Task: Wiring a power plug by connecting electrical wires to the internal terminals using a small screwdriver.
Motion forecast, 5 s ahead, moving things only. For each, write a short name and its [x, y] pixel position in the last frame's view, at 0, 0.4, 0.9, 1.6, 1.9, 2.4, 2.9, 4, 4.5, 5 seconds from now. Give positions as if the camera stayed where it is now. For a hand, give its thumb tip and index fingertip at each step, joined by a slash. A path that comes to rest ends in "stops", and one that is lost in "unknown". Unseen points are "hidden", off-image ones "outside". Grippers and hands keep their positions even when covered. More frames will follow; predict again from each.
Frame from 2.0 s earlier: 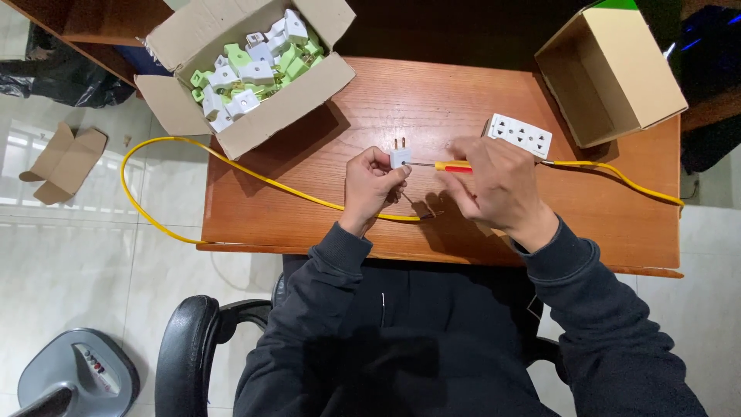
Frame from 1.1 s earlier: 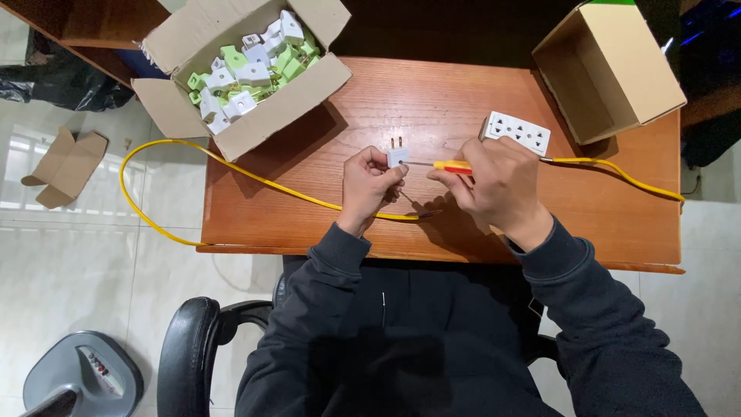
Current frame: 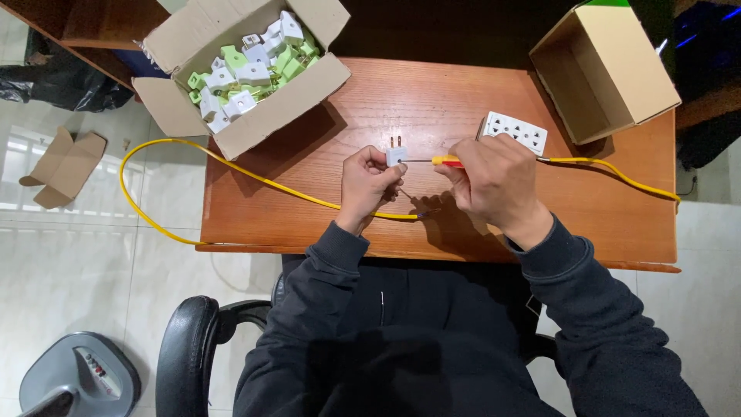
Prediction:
yellow and red screwdriver: [443, 161] [446, 173] [442, 173] [683, 137] [688, 112] [716, 76] [693, 119] [688, 85] [683, 90] [671, 99]
white two-pin plug: [395, 155] [398, 156] [400, 156] [415, 159] [437, 162] [522, 115] hidden [570, 72] stops
small brown cardboard box: [604, 72] [604, 72] [604, 72] [604, 72] [614, 63] [617, 57] [599, 61] [601, 54] [603, 58] [603, 61]
left hand: [406, 168]/[391, 166] [408, 170]/[395, 166] [406, 169]/[393, 164] [417, 171]/[408, 167] [435, 174]/[426, 167] [519, 121]/[522, 113] [544, 82]/[557, 79] [525, 102]/[538, 82] [465, 139]/[469, 122] [406, 178]/[409, 162]
right hand: [439, 166]/[454, 157] [442, 178]/[453, 169] [432, 179]/[448, 171] [649, 124]/[670, 105] [635, 115]/[679, 79] [659, 98]/[722, 24] [645, 109]/[713, 70] [646, 80]/[679, 48] [636, 90]/[674, 54] [618, 100]/[674, 54]

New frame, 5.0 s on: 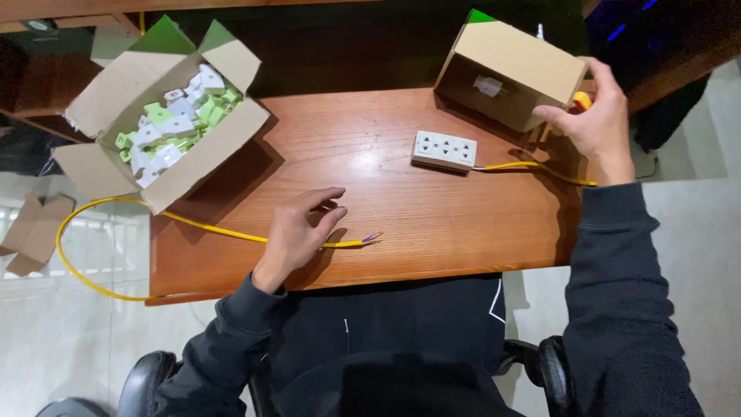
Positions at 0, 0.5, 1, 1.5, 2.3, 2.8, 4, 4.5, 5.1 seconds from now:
yellow and red screwdriver: [582, 101] [638, 128] [597, 116] [605, 116] [445, 196] [415, 197] [427, 202] [417, 202] [411, 205]
left hand: [342, 210]/[344, 193] [271, 209]/[264, 189] [183, 151]/[167, 122] [185, 133]/[184, 125] [368, 197]/[369, 192] [384, 202]/[375, 192] [364, 201]/[360, 174] [375, 201]/[368, 186] [385, 203]/[375, 195]
right hand: [536, 107]/[576, 59] [616, 109]/[636, 76] [550, 121]/[605, 59] [555, 116]/[618, 56] [444, 203]/[437, 190] [408, 201]/[408, 193] [422, 206]/[419, 198] [412, 210]/[412, 199] [403, 210]/[410, 201]

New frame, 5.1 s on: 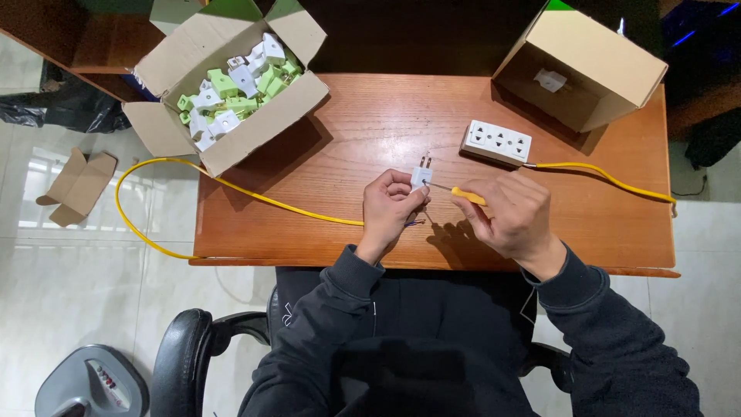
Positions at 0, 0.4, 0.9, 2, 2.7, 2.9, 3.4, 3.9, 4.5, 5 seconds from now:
yellow and red screwdriver: [462, 193] [465, 189] [465, 190] [461, 190] [463, 194] [460, 194] [462, 191] [460, 192] [481, 171] [454, 183]
left hand: [429, 190]/[418, 181] [430, 190]/[422, 182] [431, 190]/[423, 182] [432, 191]/[424, 182] [432, 192]/[424, 182] [432, 191]/[424, 181] [432, 191]/[423, 180] [431, 191]/[422, 180] [418, 180]/[414, 174] [416, 180]/[412, 172]
right hand: [453, 198]/[462, 189] [462, 195]/[495, 199] [464, 193]/[464, 185] [454, 203]/[444, 172] [452, 203]/[449, 172] [457, 201]/[442, 170] [458, 196]/[448, 167] [453, 206]/[441, 177] [485, 174]/[475, 162] [450, 191]/[452, 176]

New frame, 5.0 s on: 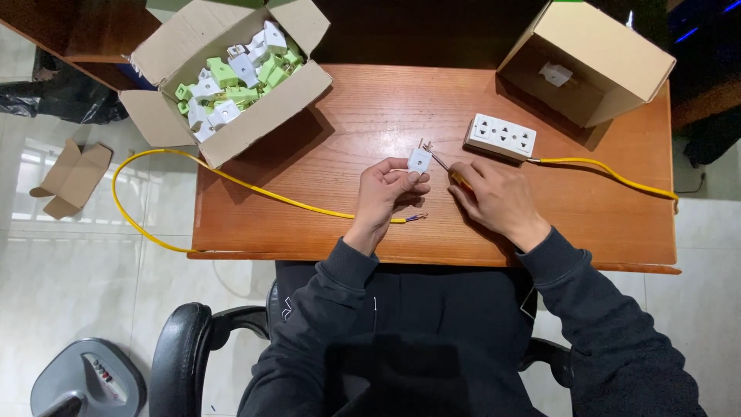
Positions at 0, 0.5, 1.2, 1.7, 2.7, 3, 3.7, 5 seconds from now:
yellow and red screwdriver: [456, 177] [455, 178] [455, 178] [455, 178] [457, 178] [491, 150] [467, 183] [455, 167]
white two-pin plug: [419, 161] [429, 169] [428, 176] [427, 178] [422, 177] stops
left hand: [418, 174]/[414, 165] [424, 171]/[424, 171] [422, 175]/[434, 168] [419, 175]/[432, 169] [415, 176]/[427, 168] [414, 177]/[426, 169] [419, 178]/[428, 168] [414, 175]/[424, 161]
right hand: [452, 185]/[454, 170] [431, 184]/[432, 153] [424, 190]/[431, 162] [420, 195]/[428, 165] [464, 197]/[467, 180] [505, 155]/[498, 145] [471, 182]/[460, 169] [453, 172]/[458, 158]

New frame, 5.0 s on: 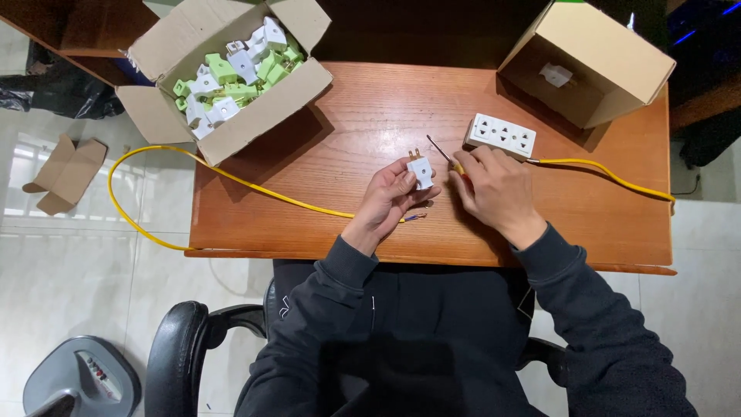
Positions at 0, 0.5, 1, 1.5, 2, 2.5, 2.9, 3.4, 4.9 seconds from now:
yellow and red screwdriver: [457, 167] [432, 137] [432, 137] [432, 137] [432, 137] [432, 137] [432, 137] [432, 137] [456, 160]
left hand: [414, 174]/[423, 160] [422, 178]/[426, 161] [405, 165]/[419, 152] [409, 168]/[426, 157] [422, 175]/[436, 167] [424, 175]/[437, 166] [427, 177]/[431, 160] [420, 181]/[428, 162] [403, 168]/[397, 147]
right hand: [453, 171]/[458, 157] [422, 190]/[431, 153] [428, 203]/[441, 173] [451, 175]/[440, 161] [431, 160]/[425, 157] [430, 166]/[429, 161] [431, 169]/[432, 163] [431, 172]/[431, 165] [473, 185]/[469, 167]

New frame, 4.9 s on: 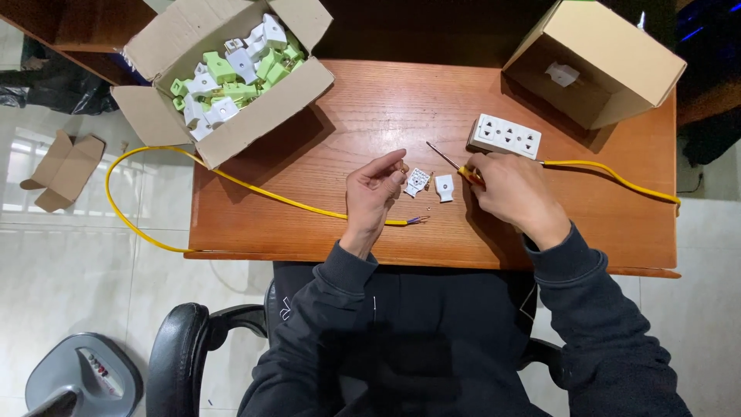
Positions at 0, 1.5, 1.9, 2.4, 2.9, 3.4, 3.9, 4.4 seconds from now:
yellow and red screwdriver: [464, 173] [447, 179] [444, 183] [439, 187] [450, 178] [459, 172] [461, 168] [465, 170]
left hand: [406, 171]/[400, 149] [402, 172]/[399, 163] [406, 174]/[404, 167] [402, 173]/[399, 166] [409, 174]/[398, 152] [422, 181]/[416, 170] [428, 187]/[424, 174] [426, 187]/[425, 176]
right hand: [477, 188]/[473, 169] [468, 175]/[462, 167] [462, 173]/[456, 166] [466, 180]/[457, 171] [471, 157]/[464, 155] [477, 159]/[471, 136] [479, 146]/[468, 135] [480, 148]/[469, 135]

